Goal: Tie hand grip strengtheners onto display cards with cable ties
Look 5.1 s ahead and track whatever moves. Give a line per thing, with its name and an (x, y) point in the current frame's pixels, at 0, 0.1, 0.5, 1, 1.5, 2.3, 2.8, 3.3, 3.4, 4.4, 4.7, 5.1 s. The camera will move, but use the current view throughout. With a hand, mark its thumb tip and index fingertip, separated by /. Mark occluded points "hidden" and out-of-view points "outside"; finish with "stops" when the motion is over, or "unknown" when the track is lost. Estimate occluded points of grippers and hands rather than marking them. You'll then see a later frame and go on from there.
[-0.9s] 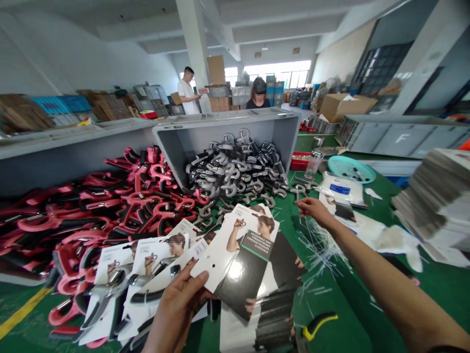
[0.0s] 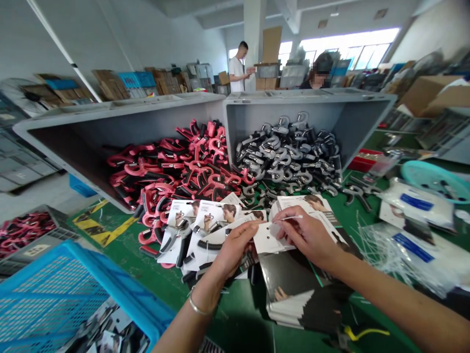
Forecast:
printed display card: (290, 259) (289, 260) (293, 263) (295, 266) (301, 267) (311, 259) (334, 248) (365, 266) (365, 266) (365, 266) (368, 282) (357, 280)
gray and black hand grip strengthener: (358, 193) (358, 193) (358, 193) (358, 193) (358, 193) (358, 193) (345, 204) (328, 219) (324, 222) (310, 259) (308, 260) (306, 259)
white cable tie: (286, 219) (284, 220) (276, 228) (275, 233) hidden hidden (338, 276) (339, 282) (339, 282) (339, 282) (333, 298) (321, 294)
left hand: (258, 228)/(266, 226) (255, 227)/(263, 226) (262, 263)/(266, 263) (272, 244)/(275, 239) (263, 242)/(256, 224) (266, 230)/(258, 221) (295, 266)/(275, 243) (275, 225)/(269, 208) (289, 224)/(284, 198) (312, 228)/(322, 223) (320, 235)/(323, 231) (324, 238)/(334, 232)
right hand: (280, 223)/(277, 222) (276, 225)/(273, 226) (278, 226)/(275, 227) (276, 228)/(274, 229) (272, 239)/(270, 239) (338, 208)/(327, 204) unknown

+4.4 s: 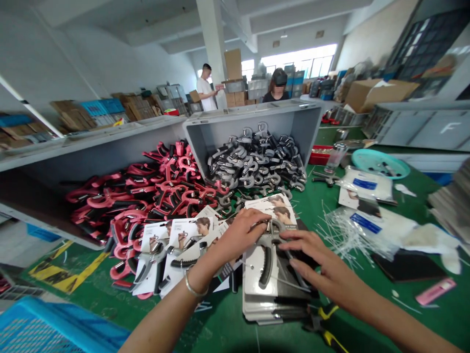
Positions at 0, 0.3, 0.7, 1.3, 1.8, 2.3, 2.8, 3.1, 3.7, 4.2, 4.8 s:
printed display card: (276, 263) (280, 260) (272, 260) (281, 264) (285, 262) (285, 262) (285, 262) (284, 262) (285, 258) (276, 258) (270, 260)
white cable tie: (278, 277) (276, 282) (266, 281) (282, 281) (283, 280) (288, 278) (288, 279) (287, 279) (283, 278) (280, 277) (263, 274)
left hand: (266, 225)/(275, 219) (272, 230)/(275, 226) (275, 232)/(283, 225) (274, 238)/(282, 233) (275, 239)/(283, 234) (274, 238)/(282, 233) (275, 239)/(285, 234) (275, 240)/(285, 235) (279, 251)/(283, 255) (274, 296)/(259, 267) (255, 272)/(262, 267)
right hand: (293, 260)/(279, 246) (286, 261)/(278, 251) (284, 277)/(275, 269) (285, 262)/(281, 265) (283, 257)/(282, 260) (281, 246)/(281, 256) (280, 249)/(283, 258) (280, 248)/(281, 257) (286, 241)/(277, 232) (290, 267)/(284, 267) (275, 276)/(270, 279)

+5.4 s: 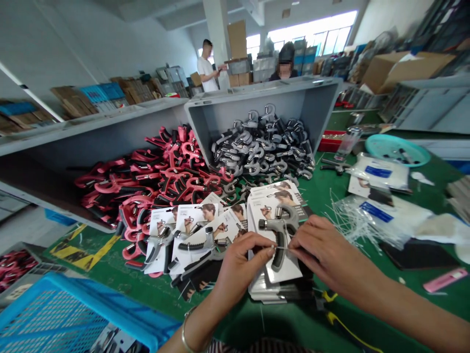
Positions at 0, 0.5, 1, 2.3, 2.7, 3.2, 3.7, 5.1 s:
gray and black hand grip strengthener: (283, 234) (284, 235) (280, 232) (279, 234) (274, 236) (272, 235) (269, 228) hidden
yellow and black cutting pliers: (330, 308) (330, 308) (330, 308) (377, 258) (300, 232) (296, 230) (287, 224) (324, 303)
left hand: (274, 251)/(276, 249) (273, 253)/(275, 254) (278, 263)/(272, 245) (266, 225)/(267, 221) (263, 228)/(265, 218) (261, 227)/(263, 219) (255, 219)/(259, 218) unknown
right hand: (292, 248)/(296, 256) (282, 251)/(284, 257) (279, 248)/(282, 251) (359, 260)/(343, 230) (325, 222)/(289, 212) (318, 224)/(284, 212) (303, 223)/(273, 212) (332, 309)/(324, 280)

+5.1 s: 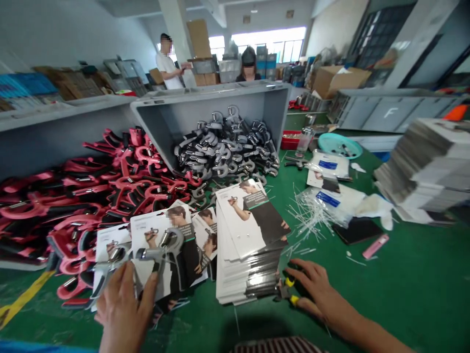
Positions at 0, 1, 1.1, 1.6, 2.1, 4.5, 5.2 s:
printed display card: (251, 218) (229, 227) (230, 231) (231, 233) (233, 230) (230, 242) (229, 235)
white cable tie: hidden (292, 203) (290, 207) (244, 223) (242, 213) (223, 239) (224, 225)
right hand: (297, 294)/(290, 269) (293, 200)/(291, 207) (290, 201)/(288, 208) (261, 221)/(263, 223) (237, 217)/(238, 222) (218, 226)/(214, 229) (221, 216)/(222, 217)

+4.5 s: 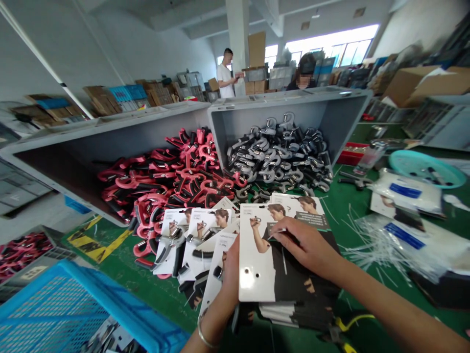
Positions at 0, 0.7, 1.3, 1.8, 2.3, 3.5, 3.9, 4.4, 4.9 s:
printed display card: (273, 252) (279, 246) (281, 242) (277, 244) (270, 238) (284, 235) (293, 255) (286, 254) (286, 255)
white cable tie: (282, 250) (287, 236) (275, 232) (271, 232) (272, 232) hidden hidden hidden hidden
white cable tie: hidden hidden hidden hidden hidden (343, 225) (337, 193) (270, 211) (264, 223)
left hand: (257, 247)/(256, 239) (268, 259)/(273, 256) (266, 238)/(265, 239) unknown
right hand: (278, 235)/(273, 236) (285, 226)/(284, 227) (289, 231)/(278, 236) (285, 235)/(273, 235) (277, 235)/(277, 238) (345, 220)/(347, 225) (330, 205)/(329, 208) (270, 213)/(273, 217) (267, 221)/(270, 224)

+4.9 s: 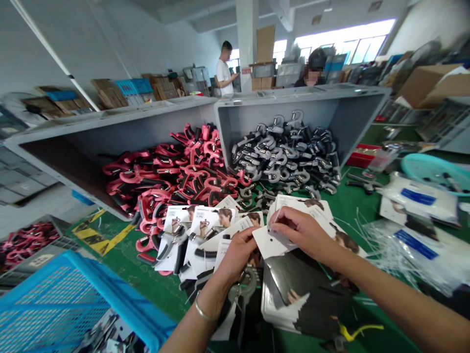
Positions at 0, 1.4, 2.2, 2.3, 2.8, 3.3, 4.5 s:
printed display card: (292, 261) (298, 266) (299, 264) (300, 264) (308, 264) (309, 262) (321, 254)
white cable tie: (270, 227) (270, 232) (272, 232) (273, 232) (283, 231) hidden (319, 283)
left hand: (265, 236)/(269, 231) (261, 276)/(270, 271) (273, 249)/(273, 234) (271, 246)/(272, 233) (275, 244)/(280, 231) (266, 237)/(261, 223) (287, 268)/(274, 252)
right hand: (274, 224)/(276, 227) (274, 232)/(271, 233) (283, 229)/(274, 235) (285, 229)/(275, 235) (299, 228)/(285, 233) (282, 241)/(279, 238) (317, 192)/(319, 192)

